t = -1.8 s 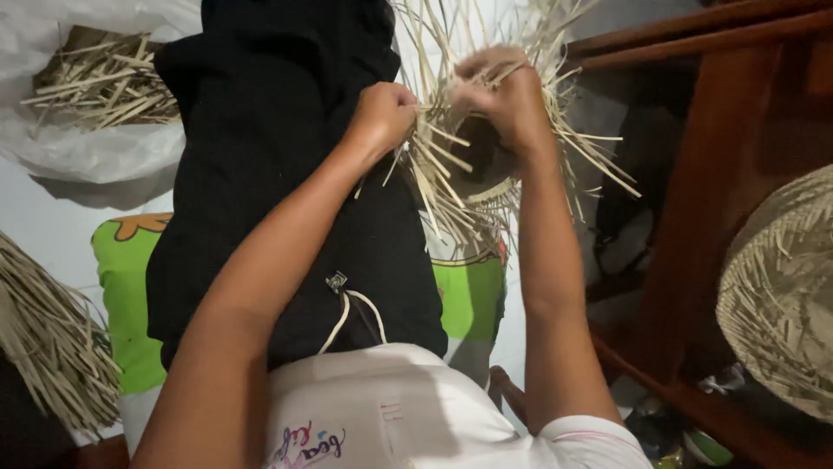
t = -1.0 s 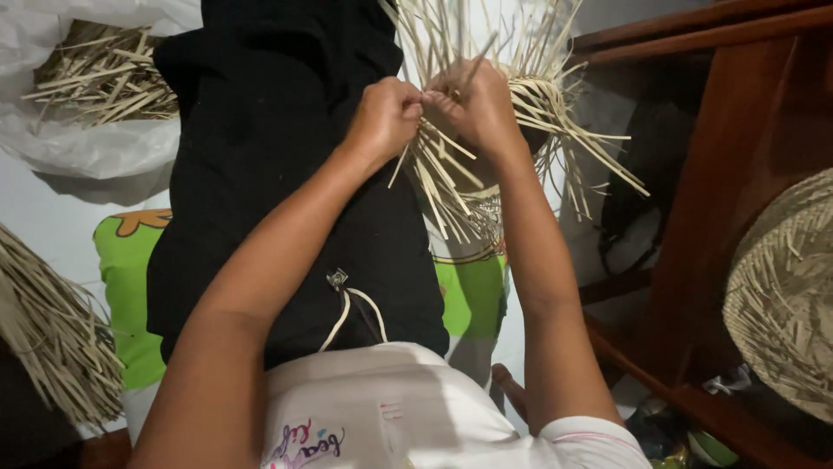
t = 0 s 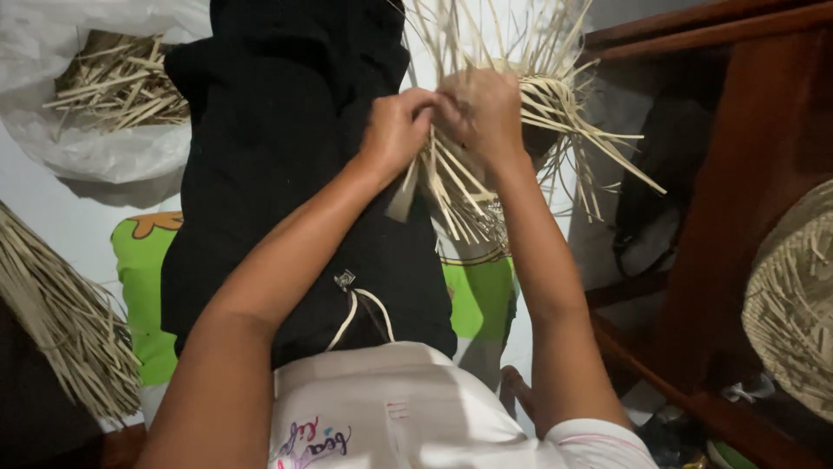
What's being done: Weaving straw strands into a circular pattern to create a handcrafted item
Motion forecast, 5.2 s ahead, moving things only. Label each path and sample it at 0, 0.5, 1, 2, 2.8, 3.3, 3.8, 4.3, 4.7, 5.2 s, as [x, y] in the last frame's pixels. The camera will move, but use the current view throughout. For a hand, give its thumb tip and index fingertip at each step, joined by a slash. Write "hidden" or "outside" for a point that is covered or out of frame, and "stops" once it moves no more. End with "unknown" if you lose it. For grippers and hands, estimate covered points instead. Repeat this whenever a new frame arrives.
left hand: [426, 113]/[445, 104] [426, 109]/[433, 105] [433, 107]/[438, 109] [452, 113]/[435, 116] [433, 101]/[434, 102] [435, 99]/[432, 107] [443, 105]/[422, 112] [442, 102]/[429, 111] [450, 96]/[442, 107] [447, 101]/[447, 106]
right hand: [429, 90]/[445, 103] [447, 74]/[446, 85] [443, 98]/[450, 103] [423, 93]/[437, 92] [442, 106]/[447, 101] [449, 90]/[454, 85] [444, 86]/[456, 87] [453, 78]/[463, 91] [454, 114]/[455, 107] [476, 60]/[479, 58]

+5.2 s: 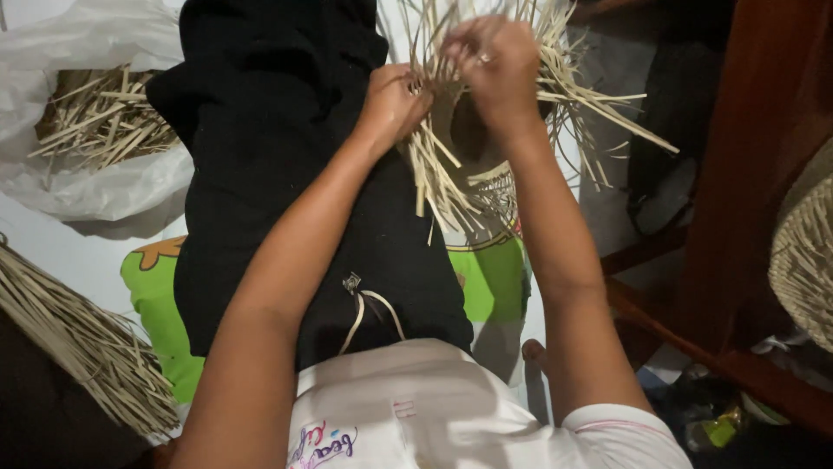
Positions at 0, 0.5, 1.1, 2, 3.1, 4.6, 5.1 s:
partly woven straw piece: [488, 107] [490, 105] [492, 104] [492, 102] [494, 102] [510, 105] [508, 104]
left hand: [427, 89]/[428, 94] [434, 80]/[428, 89] [435, 76]/[428, 90] [446, 84]/[448, 79] [457, 77]/[450, 79] [471, 73]/[462, 78] [474, 66]/[466, 68]
right hand: [449, 43]/[451, 41] [436, 76]/[445, 72] [443, 92]/[458, 87] [447, 67]/[456, 64] [457, 60]/[485, 62] [491, 64]/[499, 75] [517, 44]/[520, 58]

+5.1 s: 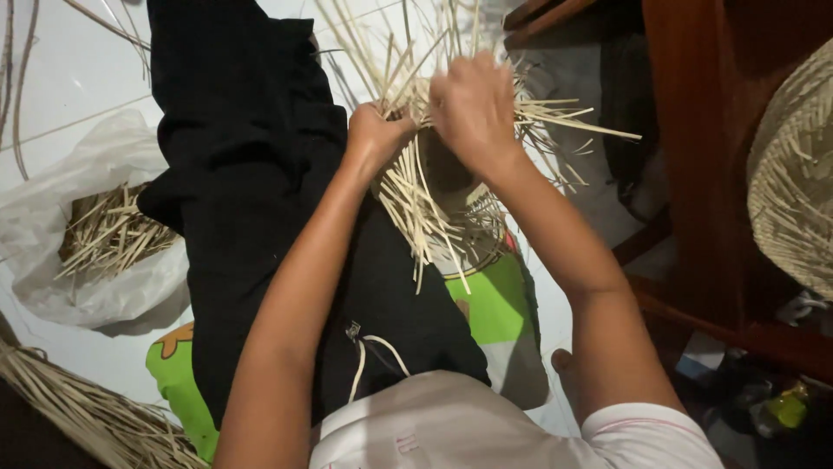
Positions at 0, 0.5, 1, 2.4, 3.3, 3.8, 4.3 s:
partly woven straw piece: [453, 141] [455, 142] [457, 143] [434, 149] stops
left hand: [416, 115]/[410, 117] [423, 119]/[399, 91] [420, 106]/[392, 97] [358, 143]/[358, 144] [349, 145]/[358, 136] [354, 145]/[361, 142] [361, 135]/[362, 146]
right hand: [442, 91]/[448, 101] [420, 123]/[429, 117] [411, 149]/[407, 156] [366, 94]/[373, 103] [358, 137]/[365, 138] [363, 147]/[360, 151] [356, 128]/[362, 119]

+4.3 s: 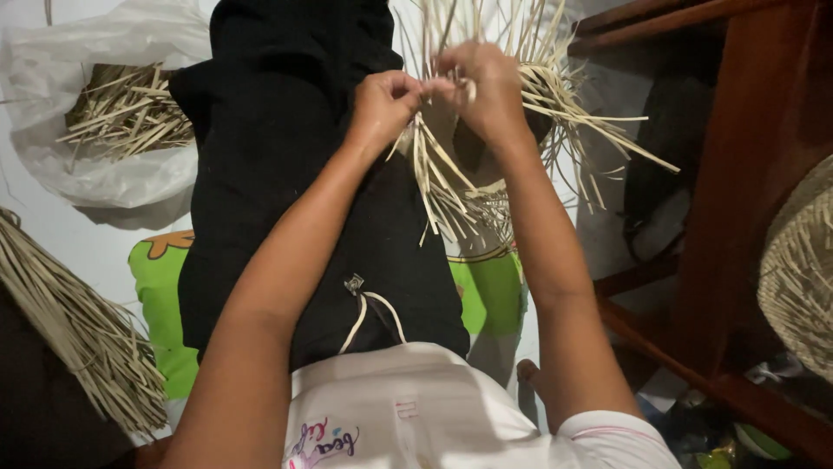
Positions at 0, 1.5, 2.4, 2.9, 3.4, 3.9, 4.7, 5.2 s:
left hand: [423, 89]/[421, 100] [423, 95]/[423, 94] [423, 91]/[426, 91] [430, 91]/[435, 92] [437, 90]/[436, 97] [444, 87]/[446, 83] [448, 88]/[452, 92] [456, 79]/[441, 92]
right hand: [427, 77]/[436, 70] [428, 89]/[435, 81] [450, 68]/[450, 76] [438, 84]/[441, 74] [442, 78]/[445, 77] [447, 95]/[445, 89] [469, 67]/[469, 61] [460, 78]/[471, 67]

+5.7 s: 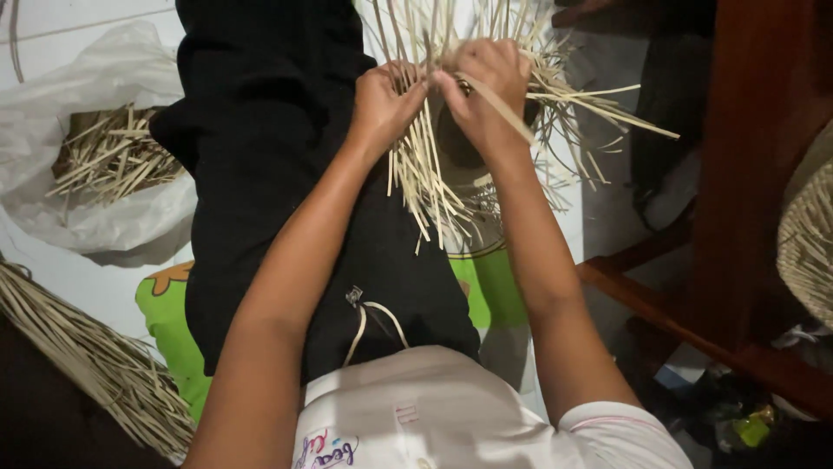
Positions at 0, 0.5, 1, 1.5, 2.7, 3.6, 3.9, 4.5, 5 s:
left hand: [432, 77]/[430, 77] [421, 84]/[429, 82] [438, 81]/[438, 77] [430, 83]/[436, 85] [448, 78]/[419, 81] [455, 78]/[419, 86] [456, 77]/[418, 61] [396, 29]/[350, 0] outside
right hand: [434, 74]/[444, 64] [429, 63]/[439, 57] [435, 88]/[439, 83] [439, 94]/[453, 95] [471, 107]/[470, 94] [539, 17]/[556, 7] [622, 9]/[628, 4] [594, 190]/[615, 175] [489, 182]/[452, 131]

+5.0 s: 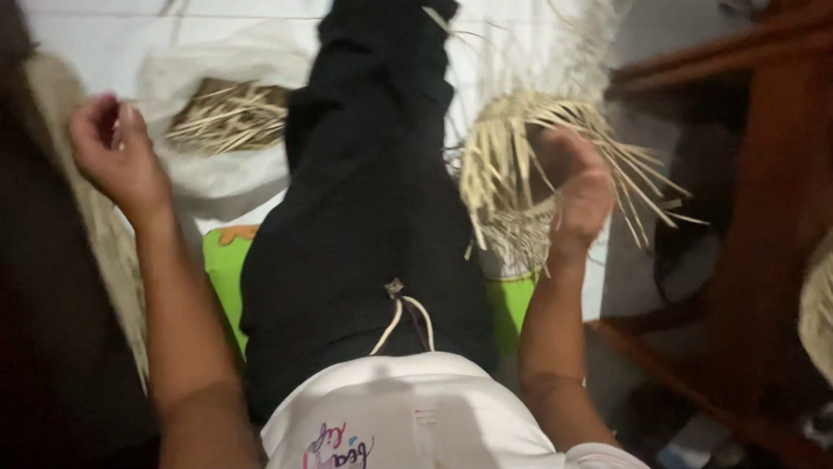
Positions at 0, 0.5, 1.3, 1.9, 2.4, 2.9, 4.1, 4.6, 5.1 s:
tied bundle of long straw: [102, 221] [98, 209] [286, 229] [292, 230] [149, 218] [136, 247] stops
single long straw strand: hidden hidden hidden hidden [443, 192] [438, 236] [533, 173] [504, 229] [497, 241]
left hand: [127, 110]/[108, 100] [104, 202]/[103, 206] [301, 238]/[304, 195] [310, 240]/[315, 189] [162, 224]/[144, 197] [407, 244]/[417, 225] [261, 82]/[276, 86] [488, 221]/[485, 217] [497, 219]/[497, 219]
right hand: [591, 174]/[561, 137] [467, 168]/[453, 164] [484, 143]/[508, 103] [467, 150]/[469, 149] [693, 192]/[688, 187] [482, 249]/[476, 242] [778, 265]/[772, 271] [512, 222]/[524, 207] [515, 205]/[509, 204]

